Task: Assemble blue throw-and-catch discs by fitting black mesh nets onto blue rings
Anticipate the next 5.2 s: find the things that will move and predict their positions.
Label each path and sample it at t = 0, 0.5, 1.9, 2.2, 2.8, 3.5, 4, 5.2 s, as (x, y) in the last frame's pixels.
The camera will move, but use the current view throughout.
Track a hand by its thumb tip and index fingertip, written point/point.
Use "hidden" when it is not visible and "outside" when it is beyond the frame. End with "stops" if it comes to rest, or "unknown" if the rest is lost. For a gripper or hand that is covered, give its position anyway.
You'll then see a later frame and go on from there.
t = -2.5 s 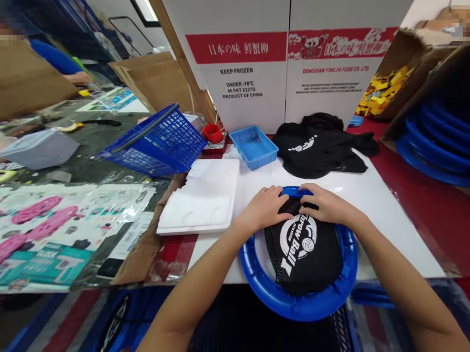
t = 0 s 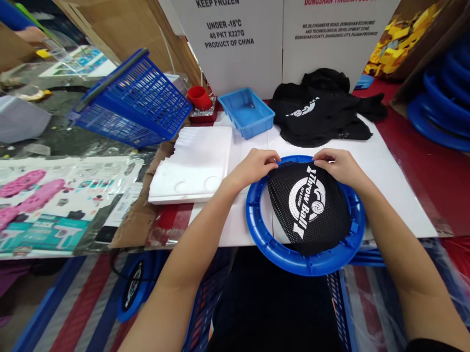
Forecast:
blue ring with black mesh net: (305, 213) (305, 213) (316, 196) (322, 199) (305, 196) (308, 200) stops
left hand: (276, 166)/(281, 164) (279, 170)/(282, 166) (288, 174)/(288, 177) (292, 171)/(291, 172) (277, 160)/(278, 161) (275, 161)/(277, 162) (272, 163)/(278, 163) (292, 178)/(295, 163)
right hand: (315, 162)/(313, 162) (316, 162)/(313, 162) (349, 155)/(347, 145) (327, 161)/(321, 159) (330, 156)/(328, 160) (331, 157)/(328, 160) (331, 158)/(330, 162) (318, 165)/(312, 162)

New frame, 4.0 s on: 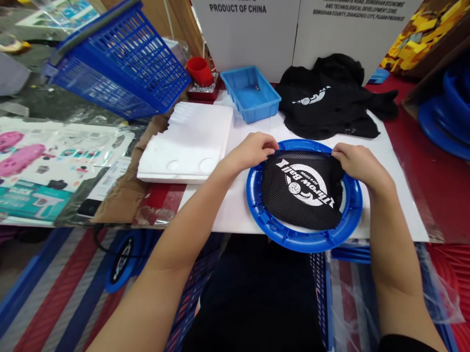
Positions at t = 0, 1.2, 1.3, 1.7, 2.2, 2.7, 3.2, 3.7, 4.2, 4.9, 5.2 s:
blue ring with black mesh net: (304, 194) (304, 195) (303, 196) (305, 207) (299, 205) (298, 205) (296, 206) (296, 208) (296, 210) (298, 216) (297, 217)
left hand: (272, 152)/(278, 153) (292, 171)/(296, 156) (292, 173)/(293, 157) (284, 155)/(284, 159) (279, 150)/(281, 155) (281, 153)/(285, 156) (282, 154)/(285, 156) (282, 155)/(283, 157) (294, 173)/(295, 165) (287, 159)/(290, 161) (287, 158)/(291, 159)
right hand: (334, 154)/(332, 159) (320, 160)/(313, 156) (316, 163)/(310, 157) (319, 155)/(317, 158) (319, 155)/(318, 158) (319, 157)/(317, 159) (321, 159)/(318, 161) (321, 161)/(317, 164) (305, 170)/(297, 167) (307, 160)/(305, 165) (309, 161)/(304, 164)

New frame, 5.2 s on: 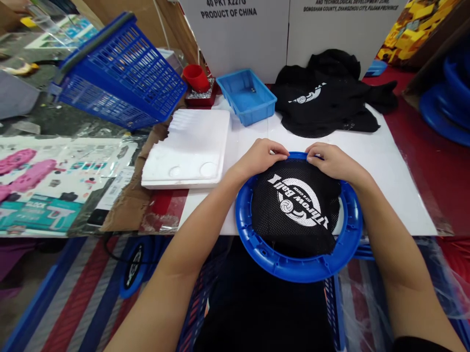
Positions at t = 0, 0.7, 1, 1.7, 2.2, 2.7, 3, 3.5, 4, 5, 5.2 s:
blue ring with black mesh net: (299, 215) (295, 214) (296, 214) (300, 222) (302, 203) (306, 204) (299, 200) (297, 202) (298, 215) (303, 215) (303, 217)
left hand: (286, 157)/(290, 157) (280, 157)/(286, 162) (280, 159)/(285, 164) (291, 168)/(297, 167) (270, 160)/(274, 153) (286, 157)/(287, 154) (282, 155)/(284, 156) (290, 171)/(287, 160) (295, 182)/(282, 171) (283, 169)/(284, 170) (285, 180)/(284, 173)
right hand: (308, 159)/(304, 162) (295, 156)/(295, 161) (294, 157)/(294, 161) (301, 166)/(296, 166) (311, 165)/(313, 160) (312, 171)/(306, 157) (311, 174)/(321, 175) (313, 182)/(321, 178) (315, 180)/(319, 176) (321, 169)/(323, 168) (321, 166)/(322, 166)

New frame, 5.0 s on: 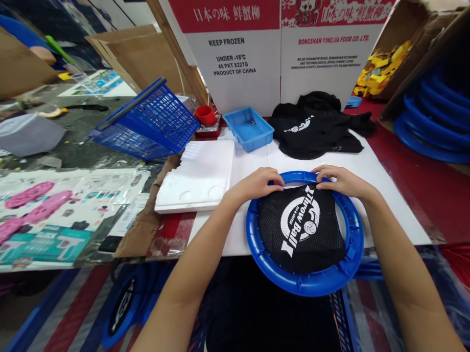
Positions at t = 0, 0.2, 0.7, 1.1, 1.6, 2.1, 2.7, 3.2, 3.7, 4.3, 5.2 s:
left hand: (284, 189)/(284, 190) (286, 199)/(285, 192) (283, 192)/(278, 190) (285, 195)/(279, 193) (287, 183)/(285, 179) (285, 181)/(285, 178) (276, 186)/(281, 180) (276, 189)/(280, 185) (282, 184)/(290, 179) (289, 185)/(290, 186) (285, 181)/(290, 184)
right hand: (317, 187)/(319, 186) (317, 184)/(317, 184) (318, 183)/(319, 183) (319, 182)/(319, 182) (318, 182)/(320, 183) (317, 183)/(320, 184) (309, 194)/(301, 188) (308, 197)/(309, 196) (309, 197)/(305, 192) (308, 187)/(309, 187) (305, 178)/(307, 181)

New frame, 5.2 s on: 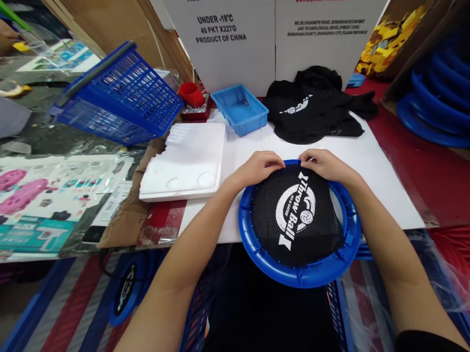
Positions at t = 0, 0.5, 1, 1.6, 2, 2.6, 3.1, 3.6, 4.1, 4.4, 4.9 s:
blue ring with black mesh net: (300, 222) (297, 223) (296, 225) (294, 222) (296, 222) (289, 196) (300, 216) (299, 215) (300, 212) stops
left hand: (279, 166)/(286, 169) (279, 168)/(286, 171) (286, 170)/(286, 170) (286, 172)/(285, 172) (302, 201)/(305, 181) (272, 164)/(265, 163) (290, 186)/(287, 178) (283, 172)/(280, 171) (279, 160)/(281, 163) (279, 159)/(281, 160) (277, 159)/(282, 146)
right hand: (301, 164)/(303, 166) (301, 166)/(300, 166) (288, 170)/(288, 171) (290, 163)/(289, 167) (300, 153)/(296, 155) (308, 164)/(307, 163) (306, 185)/(312, 182) (311, 177)/(316, 173) (315, 166)/(318, 166) stops

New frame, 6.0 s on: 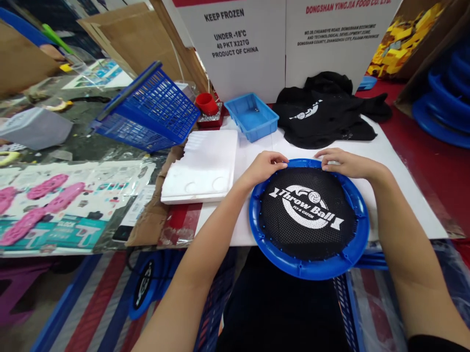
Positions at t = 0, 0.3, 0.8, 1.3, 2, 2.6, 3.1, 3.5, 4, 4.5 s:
blue ring with black mesh net: (309, 217) (308, 216) (308, 215) (306, 215) (314, 226) (313, 226) (309, 224) stops
left hand: (286, 166)/(288, 165) (284, 166)/(288, 166) (284, 166)/(287, 165) (298, 181)/(300, 172) (294, 171)/(295, 173) (291, 170)/(293, 174) (286, 171)/(295, 174) (298, 171)/(300, 174) stops
right hand: (321, 170)/(324, 173) (321, 168)/(323, 172) (320, 168)/(321, 172) (315, 168)/(308, 167) (311, 169)/(312, 172) (309, 168)/(311, 171) (308, 166)/(307, 170) stops

